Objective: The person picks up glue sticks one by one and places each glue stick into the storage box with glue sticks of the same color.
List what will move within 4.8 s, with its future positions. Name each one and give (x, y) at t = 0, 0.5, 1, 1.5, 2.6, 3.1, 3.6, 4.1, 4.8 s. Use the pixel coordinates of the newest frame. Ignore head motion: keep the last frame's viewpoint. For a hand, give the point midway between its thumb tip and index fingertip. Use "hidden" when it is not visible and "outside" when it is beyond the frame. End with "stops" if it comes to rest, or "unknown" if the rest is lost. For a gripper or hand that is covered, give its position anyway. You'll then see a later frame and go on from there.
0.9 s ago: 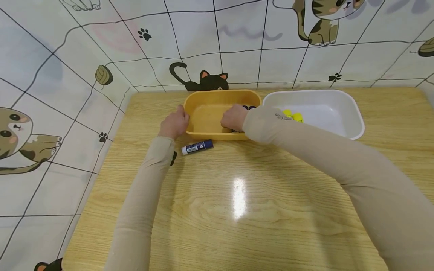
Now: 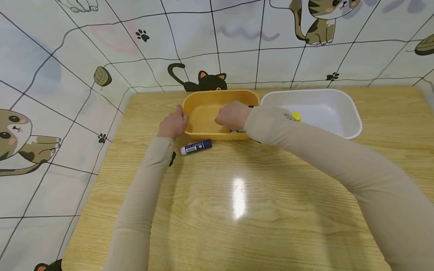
dark blue glue stick: (196, 148) (196, 148) (196, 148) (196, 148) (196, 148) (189, 150) (188, 152) (194, 157) (202, 163)
right hand: (231, 123) (220, 126) (207, 143) (208, 150) (202, 149) (195, 148) (195, 150) (200, 153) (210, 160)

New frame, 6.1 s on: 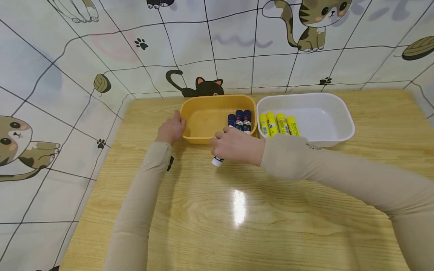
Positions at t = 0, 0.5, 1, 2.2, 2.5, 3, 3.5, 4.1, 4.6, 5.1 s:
dark blue glue stick: (220, 157) (225, 152) (227, 132) (222, 127) (221, 130) (223, 130) (224, 123) stops
right hand: (224, 154) (232, 147) (235, 127) (226, 122) (225, 124) (225, 126) (229, 123) (235, 123) (248, 127) (265, 128)

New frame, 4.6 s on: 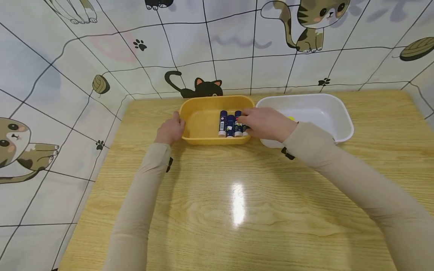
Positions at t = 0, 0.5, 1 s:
right hand: (247, 128) (264, 129) (279, 125)

